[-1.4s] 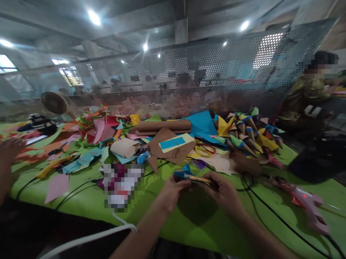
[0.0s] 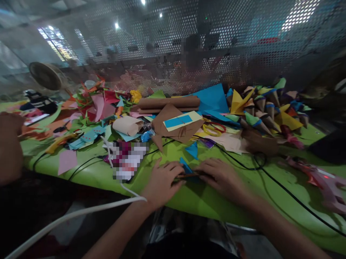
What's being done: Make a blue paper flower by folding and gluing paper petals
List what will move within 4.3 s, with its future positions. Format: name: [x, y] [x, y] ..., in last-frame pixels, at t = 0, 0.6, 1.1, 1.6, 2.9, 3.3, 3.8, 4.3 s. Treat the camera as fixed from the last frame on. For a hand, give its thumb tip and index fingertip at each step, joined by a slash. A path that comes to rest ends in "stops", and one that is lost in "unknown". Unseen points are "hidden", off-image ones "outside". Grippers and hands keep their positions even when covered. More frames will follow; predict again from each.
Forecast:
wooden pencil: [192, 176] [191, 174] [192, 172] [194, 171] [191, 176] [190, 171] stops
left hand: [182, 179]/[186, 176] [180, 172]/[183, 174] [183, 179]/[188, 175] [185, 172]/[188, 177] [184, 188]/[190, 178] [186, 182]/[189, 175] [186, 179]/[190, 171] [184, 186]/[188, 172]
right hand: [200, 175]/[194, 172] [199, 179]/[195, 181] [196, 172]/[197, 175] [200, 170]/[198, 171] [196, 176]/[194, 178] [199, 177]/[192, 173] [199, 176]/[191, 171] [195, 177]/[191, 169]

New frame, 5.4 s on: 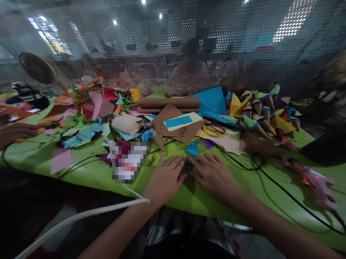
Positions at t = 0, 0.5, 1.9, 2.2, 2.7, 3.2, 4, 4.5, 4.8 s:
left hand: [186, 173]/[187, 160] [186, 172]/[188, 158] [184, 180]/[186, 164] [186, 177]/[185, 162] [187, 182]/[186, 164] [187, 177]/[186, 162] [186, 179]/[185, 163] [184, 182]/[184, 163] [174, 161]/[176, 145]
right hand: [191, 173]/[190, 161] [190, 175]/[189, 160] [190, 184]/[187, 164] [191, 178]/[188, 163] [191, 179]/[187, 163] [191, 173]/[187, 161] [189, 175]/[187, 162] [187, 178]/[185, 162] [197, 162]/[195, 150]

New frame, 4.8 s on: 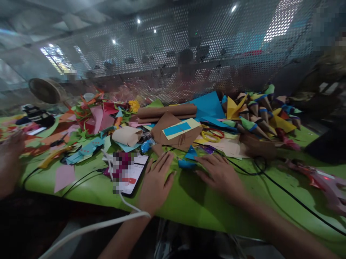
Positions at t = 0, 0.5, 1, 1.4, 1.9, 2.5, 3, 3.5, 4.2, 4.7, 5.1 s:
blue paper petal: [187, 164] [187, 169] [187, 155] [192, 149] [195, 152] [198, 152] [197, 151] [196, 151] [200, 151] [198, 148] [200, 161]
wooden pencil: hidden hidden hidden hidden hidden [191, 153] [188, 150] [187, 151] [190, 152] [201, 149] [210, 147]
left hand: [174, 171]/[174, 154] [179, 172]/[184, 168] [178, 159]/[181, 158] [183, 151]/[187, 150] [187, 151]/[193, 151] [190, 154]/[193, 152] [189, 151]/[192, 150] [188, 152]/[192, 151] [190, 152]/[195, 151] [198, 157]/[201, 156] [192, 152]/[193, 147]
right hand: [198, 170]/[194, 158] [201, 177]/[202, 177] [224, 151]/[225, 152] [206, 159]/[199, 154] [202, 152]/[200, 151] [204, 152]/[203, 150] [204, 152]/[205, 152] [205, 150]/[205, 151] [208, 147]/[209, 149] [199, 149]/[203, 155] [207, 161]/[209, 163]

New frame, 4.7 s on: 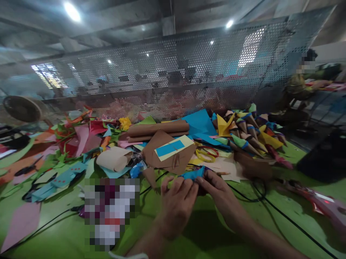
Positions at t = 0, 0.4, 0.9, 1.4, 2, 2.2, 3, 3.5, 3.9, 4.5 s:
blue paper petal: [194, 175] [197, 189] [199, 195] [199, 190] [191, 181] [196, 186] [199, 178] [200, 180] [201, 183] [203, 185]
wooden pencil: [197, 176] [207, 173] [215, 173] hidden hidden hidden hidden hidden hidden hidden
left hand: [195, 186]/[198, 184] [187, 180]/[188, 173] [190, 183]/[191, 182] [186, 180]/[186, 181] [184, 176]/[182, 189] [190, 182]/[185, 194] [195, 187]/[192, 197] [195, 187]/[191, 197] [195, 190]/[193, 199] [197, 190]/[194, 200]
right hand: [196, 176]/[199, 183] [205, 188]/[207, 191] [199, 187]/[200, 189] [199, 185]/[200, 181] [203, 188]/[195, 174] [197, 192]/[201, 187] [204, 179]/[208, 182] stops

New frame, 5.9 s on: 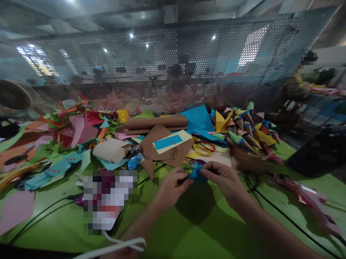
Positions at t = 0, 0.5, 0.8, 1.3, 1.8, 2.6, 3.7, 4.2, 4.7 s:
blue paper petal: [197, 173] [193, 169] [195, 170] [194, 169] [193, 174] hidden [186, 186] stops
curled beige paper sheet: [110, 150] [110, 150] [110, 150] [110, 150] [110, 150] [110, 150] [133, 122] [203, 160] [213, 169]
left hand: [194, 179]/[191, 188] [190, 173]/[188, 182] [193, 178]/[191, 184] [189, 175]/[188, 184] [184, 170]/[189, 174] [188, 177]/[189, 176] [171, 167]/[173, 161] [195, 162]/[186, 131] [173, 158]/[177, 159]
right hand: [200, 170]/[202, 174] [199, 170]/[203, 173] [200, 170]/[203, 173] [199, 170]/[202, 172] [208, 176]/[197, 168] [189, 159]/[186, 156] [139, 108]/[141, 114] [211, 131]/[196, 141] [245, 149]/[242, 146]

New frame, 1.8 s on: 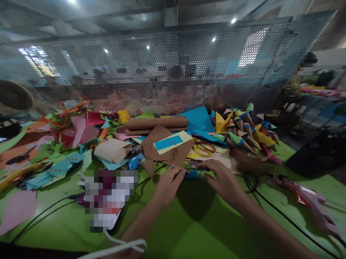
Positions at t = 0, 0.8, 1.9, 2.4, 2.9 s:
blue paper petal: [193, 174] hidden [186, 186] stops
curled beige paper sheet: [112, 151] [112, 151] [135, 122] [203, 160] [212, 169]
left hand: [184, 170]/[189, 174] [188, 178]/[189, 176] [171, 167]/[173, 162] [195, 162]/[186, 132] [173, 158]/[177, 159]
right hand: [207, 176]/[197, 169] [189, 159]/[186, 156] [140, 109]/[142, 115] [211, 132]/[196, 141] [244, 149]/[241, 147]

